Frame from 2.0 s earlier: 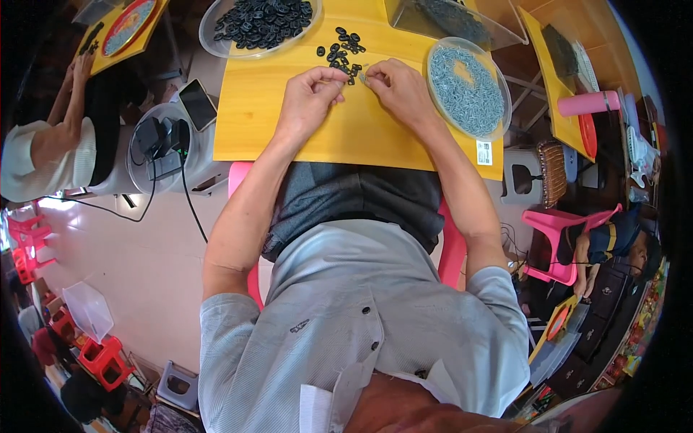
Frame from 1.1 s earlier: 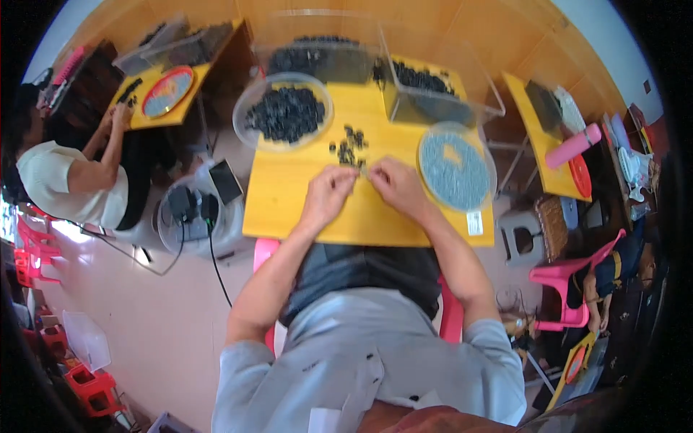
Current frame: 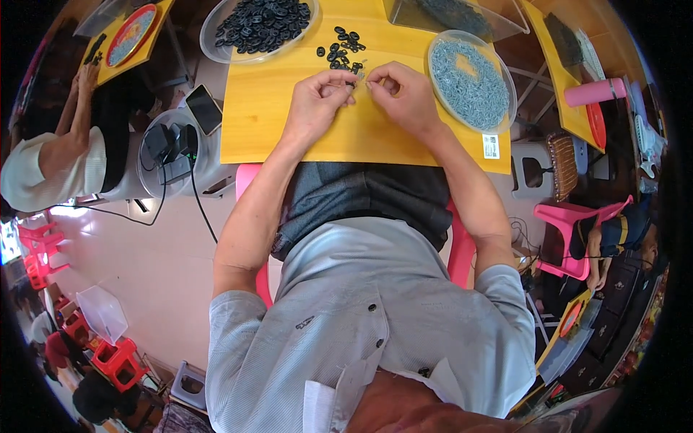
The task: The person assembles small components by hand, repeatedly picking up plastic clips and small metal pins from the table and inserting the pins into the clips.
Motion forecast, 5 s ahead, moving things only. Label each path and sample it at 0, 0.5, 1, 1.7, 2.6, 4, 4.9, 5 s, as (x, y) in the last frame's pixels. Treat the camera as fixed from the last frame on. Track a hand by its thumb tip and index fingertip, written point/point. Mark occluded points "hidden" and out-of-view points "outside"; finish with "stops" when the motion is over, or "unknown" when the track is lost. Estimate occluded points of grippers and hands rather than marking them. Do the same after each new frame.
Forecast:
small black plastic clip: (351, 84) (353, 85) (354, 87) (343, 77) (307, 60) (347, 75) stops
black oval plastic clip shell: hidden hidden hidden hidden (329, 69) (352, 75) stops
left hand: (352, 89)/(356, 85) (351, 88)/(351, 81) (352, 90)/(353, 83) (343, 82)/(345, 75) (308, 62)/(304, 54) (343, 79)/(343, 73) stops
right hand: (373, 84)/(375, 79) (367, 87)/(368, 84) (367, 89)/(368, 84) (371, 78)/(369, 78) (334, 70)/(336, 63) (359, 78)/(352, 71) stops

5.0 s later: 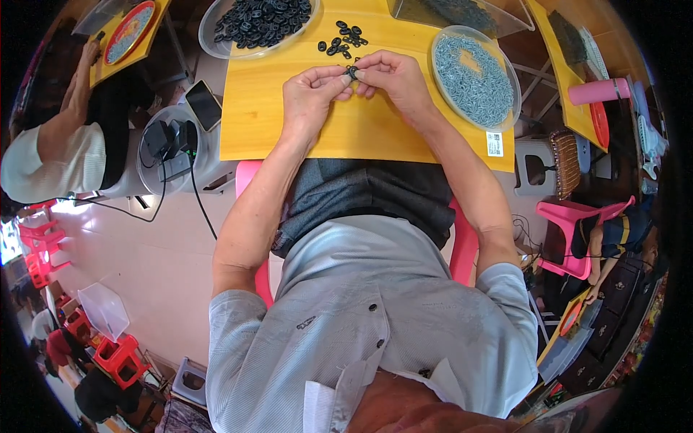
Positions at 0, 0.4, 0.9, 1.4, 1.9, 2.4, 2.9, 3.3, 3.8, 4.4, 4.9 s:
black oval plastic clip shell: (353, 71) (353, 74) (357, 86) (355, 90) hidden hidden hidden hidden hidden hidden hidden
small black plastic clip: hidden hidden hidden hidden hidden hidden hidden (358, 79) (329, 61) (338, 66) (350, 72)
small metal pin: hidden hidden hidden hidden hidden hidden hidden hidden (367, 56) (363, 64) (359, 71)
left hand: (346, 75)/(345, 71) (348, 78)/(345, 72) (363, 99)/(361, 79) (359, 97)/(353, 86) (329, 63)/(325, 62) (321, 60)/(320, 58) (327, 60)/(330, 56) (352, 76)/(355, 72) (324, 60)/(325, 56) (336, 67)/(337, 62) (346, 78)/(348, 71)
right hand: (361, 73)/(356, 68) (361, 74)/(354, 69) (363, 81)/(363, 74) (361, 86)/(363, 80) (348, 2)/outside (358, 52)/(360, 51) (354, 56)/(358, 56) (364, 79)/(363, 75) (383, 65)/(382, 61) (374, 59)/(374, 59) (366, 72)/(367, 68)

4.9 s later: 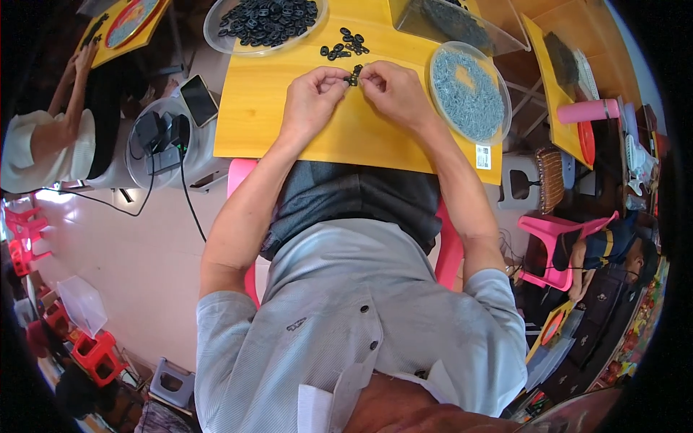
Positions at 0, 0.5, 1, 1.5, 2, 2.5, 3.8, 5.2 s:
small black plastic clip: (349, 79) (351, 82) (350, 83) (350, 79) (352, 86) (320, 61) (344, 75) (347, 81)
left hand: (345, 84)/(347, 78) (346, 87)/(347, 81) (346, 88)/(347, 82) (347, 83)/(349, 78) (349, 88)/(347, 84) (319, 64)/(317, 57) (339, 76)/(339, 73) (353, 88)/(349, 77)
right hand: (365, 80)/(367, 76) (362, 84)/(362, 79) (362, 85)/(363, 80) (361, 80)/(358, 78) (360, 84)/(359, 87) (358, 51)/(354, 45) (366, 71)/(360, 66) (358, 80)/(352, 75)

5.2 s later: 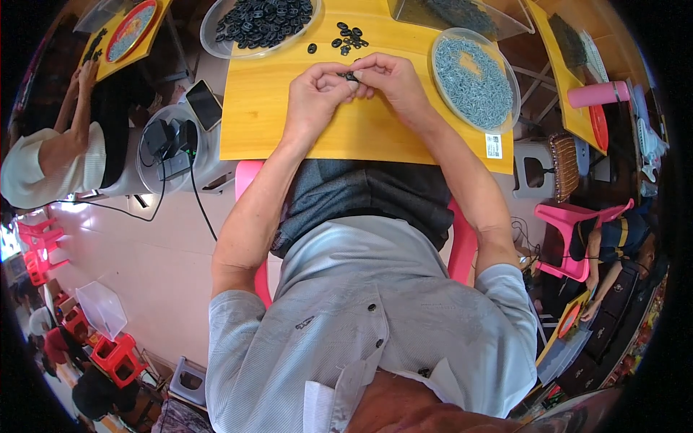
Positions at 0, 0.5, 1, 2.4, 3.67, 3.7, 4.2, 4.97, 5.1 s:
left hand: (354, 82)/(350, 72) (365, 98)/(358, 77) (360, 96)/(358, 85) (304, 53)/(305, 49) (342, 73)/(338, 70) (342, 73)/(338, 71) (344, 75)/(341, 71) (343, 78)/(346, 71) (343, 79)/(347, 71)
right hand: (358, 74)/(353, 70) (363, 80)/(362, 72) (360, 84)/(363, 77) (347, 39)/(345, 37) (374, 62)/(376, 62) (373, 61)/(375, 63) (374, 61)/(374, 58) (377, 69)/(382, 69) (376, 70)/(381, 68)

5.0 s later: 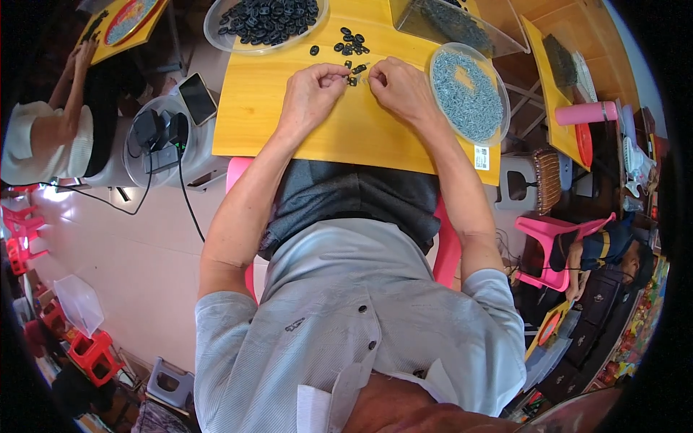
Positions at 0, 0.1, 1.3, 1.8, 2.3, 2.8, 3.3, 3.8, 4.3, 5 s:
small black plastic clip: (346, 78) (347, 79) (353, 82) (351, 79) (351, 81) (348, 75) (317, 60) (318, 58) (343, 72) (345, 76)
black oval plastic clip shell: hidden hidden hidden hidden hidden hidden hidden (333, 53) (356, 70) (351, 74)
left hand: (342, 82)/(345, 75) (341, 83)/(346, 75) (345, 85)/(350, 77) (345, 82)/(350, 74) (344, 84)/(350, 77) (342, 77)/(345, 70) (314, 61)/(315, 52) (315, 59)/(314, 51) (340, 76)/(338, 68) (340, 79)/(339, 72)
right hand: (375, 77)/(379, 77) (375, 77)/(379, 75) (364, 83)/(362, 82) (359, 81)/(357, 77) (359, 80)/(358, 81) (361, 73)/(358, 78) (358, 45)/(355, 41) (340, 54)/(345, 49) (364, 73)/(360, 68) (358, 79)/(354, 73)

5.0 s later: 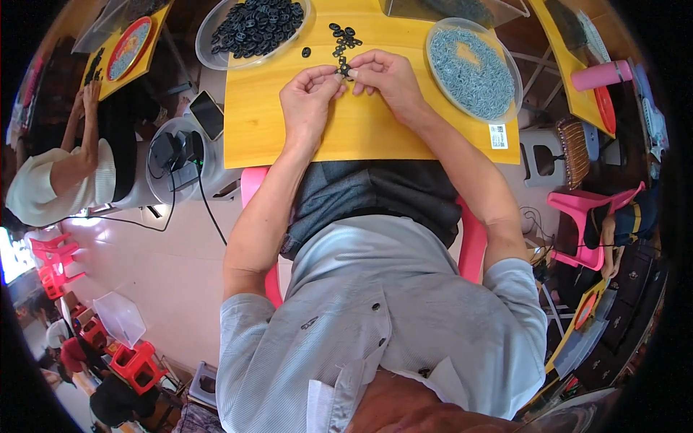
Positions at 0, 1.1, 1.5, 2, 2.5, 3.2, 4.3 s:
black oval plastic clip shell: (346, 69) (352, 65) (352, 64) (352, 65) (349, 70) (348, 73) (351, 85)
left hand: (337, 76)/(335, 70) (342, 74)/(343, 73) (340, 74)/(340, 69) (340, 74)/(339, 70) (342, 74)/(340, 70) (347, 77)/(342, 69) (360, 92)/(352, 79)

